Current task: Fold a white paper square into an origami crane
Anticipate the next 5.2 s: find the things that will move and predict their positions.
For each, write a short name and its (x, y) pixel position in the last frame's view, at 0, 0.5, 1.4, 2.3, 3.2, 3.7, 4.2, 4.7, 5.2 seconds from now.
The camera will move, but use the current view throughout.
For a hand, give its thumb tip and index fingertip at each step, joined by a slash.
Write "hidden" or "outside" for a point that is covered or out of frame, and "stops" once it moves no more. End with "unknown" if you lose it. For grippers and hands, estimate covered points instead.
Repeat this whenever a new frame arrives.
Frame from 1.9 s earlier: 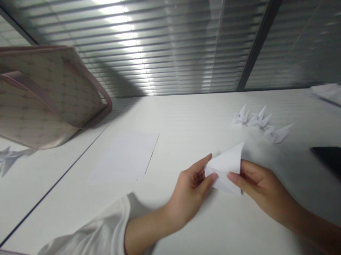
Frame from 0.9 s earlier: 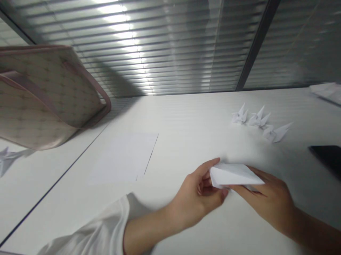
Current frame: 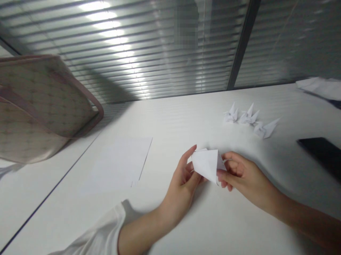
white folded origami paper: (207, 164) (209, 170) (207, 168) (210, 170) (223, 185) (234, 191) (228, 194) (232, 205) (219, 184)
left hand: (207, 169)/(196, 148) (210, 173)/(198, 149) (205, 171)/(204, 158) (205, 168)/(203, 174) (213, 175)/(217, 192) (221, 188)/(225, 204) (224, 197)/(227, 200) (221, 191)/(229, 212) (209, 179)/(212, 168)
right hand: (215, 169)/(216, 164) (218, 177)/(219, 151) (220, 208)/(206, 190) (218, 181)/(213, 161) (228, 177)/(221, 169) (241, 175)/(226, 176) (240, 187)/(226, 187) (237, 196)/(219, 193) (226, 197)/(218, 180)

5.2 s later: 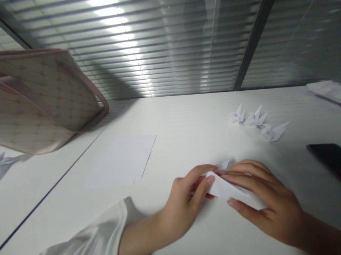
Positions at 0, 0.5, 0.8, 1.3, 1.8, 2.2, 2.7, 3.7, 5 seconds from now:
white folded origami paper: (225, 186) (227, 184) (226, 181) (225, 182) (224, 181) (224, 179) (222, 187) (215, 190) (208, 189)
left hand: (214, 180)/(217, 169) (218, 184)/(217, 194) (218, 182)/(216, 189) (217, 182)/(212, 190) (218, 183)/(210, 192) (219, 185)/(210, 192) (222, 182)/(210, 170) (222, 185)/(216, 185) (209, 168)/(204, 177)
right hand: (232, 200)/(224, 182) (234, 173)/(240, 184) (235, 167)/(235, 177) (241, 156)/(245, 175) (233, 162)/(233, 170) (235, 162)/(234, 170) (229, 168)/(227, 171) (232, 179)/(230, 179) (221, 193)/(228, 216)

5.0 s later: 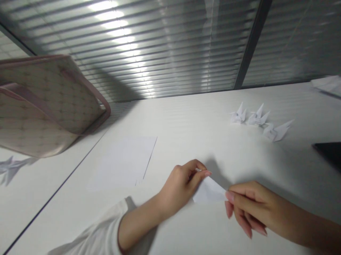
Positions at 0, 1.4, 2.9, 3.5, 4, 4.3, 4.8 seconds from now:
white folded origami paper: (209, 191) (227, 191) (210, 175) (217, 164) (220, 163) (220, 163) (224, 173)
left hand: (210, 170)/(205, 178) (215, 211)/(237, 201) (205, 179)/(208, 157) (210, 189)/(220, 170) (218, 214)/(223, 179) (216, 212)/(224, 178) (214, 209)/(220, 185)
right hand: (223, 195)/(230, 219) (233, 187)/(212, 172) (231, 196)/(217, 185) (235, 193)/(217, 183) (230, 171)/(225, 161) (231, 168)/(229, 165) (238, 174)/(228, 177)

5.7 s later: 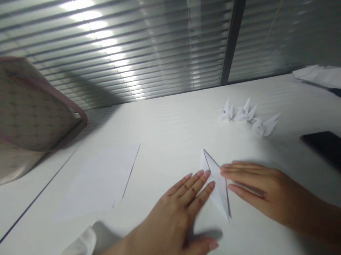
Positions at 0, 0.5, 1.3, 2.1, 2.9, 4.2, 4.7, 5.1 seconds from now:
white folded origami paper: (216, 182) (213, 179) (215, 182) (214, 184) (215, 183) (215, 181) (214, 173) (215, 176)
left hand: (213, 246)/(216, 185) (214, 243)/(214, 188) (211, 229)/(217, 189) (208, 222)/(210, 187) outside/(216, 190) (203, 226)/(229, 207) (205, 232)/(218, 206) (214, 237)/(222, 197)
right hand: (236, 187)/(221, 176) (224, 181)/(217, 168) (233, 196)/(217, 197) (225, 180)/(220, 182) (236, 186)/(217, 182) (229, 192)/(213, 178) (229, 188)/(217, 180) (231, 186)/(219, 184)

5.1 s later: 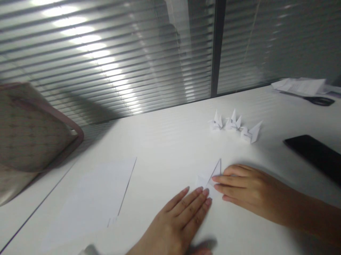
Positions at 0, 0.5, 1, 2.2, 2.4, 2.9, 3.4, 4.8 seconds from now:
white folded origami paper: (210, 185) (212, 193) (212, 196) (208, 196) (208, 194) (207, 189) (207, 191) (222, 208)
left hand: (212, 251)/(218, 206) (197, 222)/(208, 211) (191, 222)/(204, 210) (185, 201)/(197, 197) (187, 196)/(195, 192) (189, 195)/(190, 188) (187, 193)/(187, 196) (200, 215)/(202, 218)
right hand: (226, 194)/(214, 193) (221, 210)/(214, 204) (224, 210)/(215, 203) (227, 183)/(222, 185) (226, 183)/(222, 185) (225, 180)/(225, 183) (225, 185)/(226, 189) (224, 208)/(219, 190)

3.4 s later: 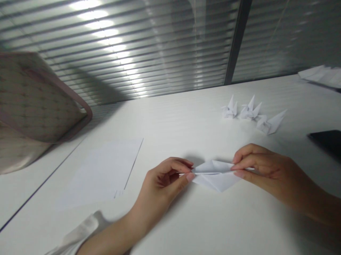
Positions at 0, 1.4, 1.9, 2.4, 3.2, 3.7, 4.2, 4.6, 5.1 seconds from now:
white folded origami paper: (215, 175) (230, 192) (230, 200) (235, 206) (230, 192) (228, 189) (244, 198) (233, 178) (232, 201)
left hand: (194, 174)/(193, 177) (206, 196)/(210, 199) (229, 203)/(215, 187) (226, 197)/(219, 190) (229, 201)/(227, 189) (233, 208)/(221, 187) (241, 227)/(243, 209) (222, 202)/(226, 200) (229, 189)/(214, 200)
right hand: (234, 171)/(235, 176) (232, 194)/(227, 176) (230, 195)/(227, 178) (228, 191)/(230, 195) (261, 197)/(241, 192) (259, 200)/(237, 195) (237, 194)/(237, 194) (224, 189)/(222, 181) (224, 183)/(220, 189)

